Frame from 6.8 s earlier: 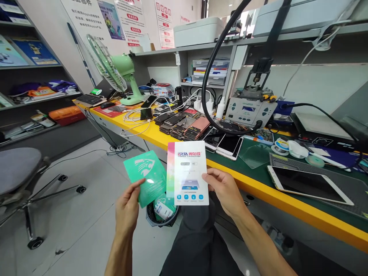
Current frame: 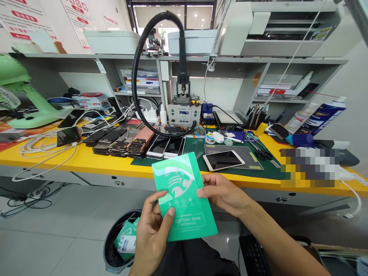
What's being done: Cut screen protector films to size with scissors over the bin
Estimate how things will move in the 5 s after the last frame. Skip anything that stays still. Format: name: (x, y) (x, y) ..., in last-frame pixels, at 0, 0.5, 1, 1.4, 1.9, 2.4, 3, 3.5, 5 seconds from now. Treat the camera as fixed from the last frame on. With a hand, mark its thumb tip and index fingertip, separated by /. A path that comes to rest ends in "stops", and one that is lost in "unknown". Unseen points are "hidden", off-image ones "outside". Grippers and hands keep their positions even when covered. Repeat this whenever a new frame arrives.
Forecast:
green hydrogel film sheet: (183, 196) (184, 214) (184, 217) (180, 218) (175, 220) (172, 212) (168, 191) (168, 190) (159, 192)
left hand: (174, 207)/(165, 193) (172, 220)/(166, 208) (170, 219)/(166, 207) (165, 219)/(161, 209) (159, 226)/(156, 213) (149, 213)/(143, 200) (154, 236)/(152, 218) (155, 232)/(158, 225) (158, 219)/(165, 235)
right hand: (197, 196)/(192, 188) (195, 179)/(195, 180) (199, 184)/(202, 179) (202, 188)/(202, 182) (200, 190)/(200, 190) (198, 184)/(201, 185) (196, 178)/(198, 177) (196, 178)/(198, 177) (171, 215)/(172, 212)

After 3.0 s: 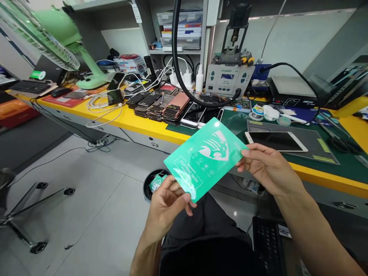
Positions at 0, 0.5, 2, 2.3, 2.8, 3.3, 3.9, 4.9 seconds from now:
green hydrogel film sheet: (206, 159) (205, 158) (197, 157) (193, 155) (191, 152) (189, 154) (182, 150) (181, 158)
left hand: (191, 194)/(188, 178) (190, 191)/(192, 186) (196, 182)/(202, 196) (195, 179)/(201, 191) (197, 179)/(202, 192) (186, 181)/(189, 181) (191, 178)/(196, 187) (195, 174)/(202, 185)
right hand: (242, 153)/(243, 152) (241, 153)/(243, 152) (213, 182)/(211, 179) (212, 193)/(207, 180) (210, 194)/(204, 186) (220, 171)/(219, 178) (207, 177)/(203, 178) (211, 173)/(210, 177)

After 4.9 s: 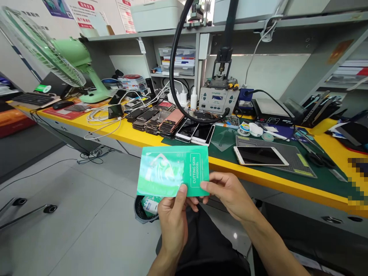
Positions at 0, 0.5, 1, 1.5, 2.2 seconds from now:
green hydrogel film sheet: (173, 171) (189, 165) (191, 160) (189, 161) (192, 160)
left hand: (186, 187)/(192, 197) (165, 183)/(170, 183) (167, 181)/(166, 183) (171, 180)/(167, 182) (175, 181)/(171, 183)
right hand: (200, 185)/(199, 189) (216, 173)/(215, 180) (220, 170)/(217, 173) (218, 174)/(214, 176) (222, 167)/(216, 172)

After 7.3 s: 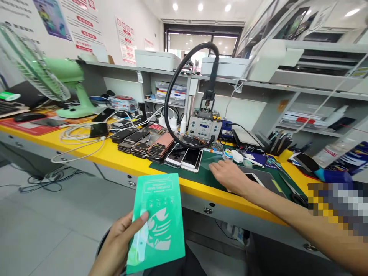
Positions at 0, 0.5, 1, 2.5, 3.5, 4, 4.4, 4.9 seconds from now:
green hydrogel film sheet: (156, 221) (164, 224) (166, 224) (165, 223) (166, 224) (167, 224) (166, 217) (165, 205)
clear screen protector film: (213, 163) (172, 219) (165, 222) (164, 220) (172, 218) (172, 219) (171, 213) (164, 203)
left hand: (152, 213)/(157, 206) (149, 215)/(163, 205) (150, 216)/(162, 209) (150, 219)/(162, 213) unknown
right hand: (217, 171)/(213, 168) (206, 247)/(186, 237) (196, 252)/(180, 246) (191, 259)/(177, 252) (194, 271)/(180, 258) (195, 267)/(180, 256) (193, 257)/(178, 246) (194, 219)/(187, 204)

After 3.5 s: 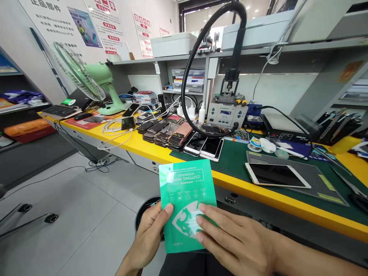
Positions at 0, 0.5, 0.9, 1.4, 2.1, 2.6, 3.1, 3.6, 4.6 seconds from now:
green hydrogel film sheet: (187, 206) (188, 206) (187, 200) (185, 189) (187, 186) (179, 184) (181, 189) (183, 180) (185, 180)
clear screen protector film: (191, 201) (192, 202) (190, 196) (183, 187) (185, 184) (180, 181) (181, 185) (183, 177) (184, 178)
right hand: (214, 252)/(200, 238) (216, 249)/(200, 236) (213, 239)/(198, 227) (214, 206)/(207, 190) (201, 212)/(201, 221) (197, 210)/(194, 217) (196, 206)/(195, 217) (198, 199)/(196, 207) (199, 203)/(197, 211)

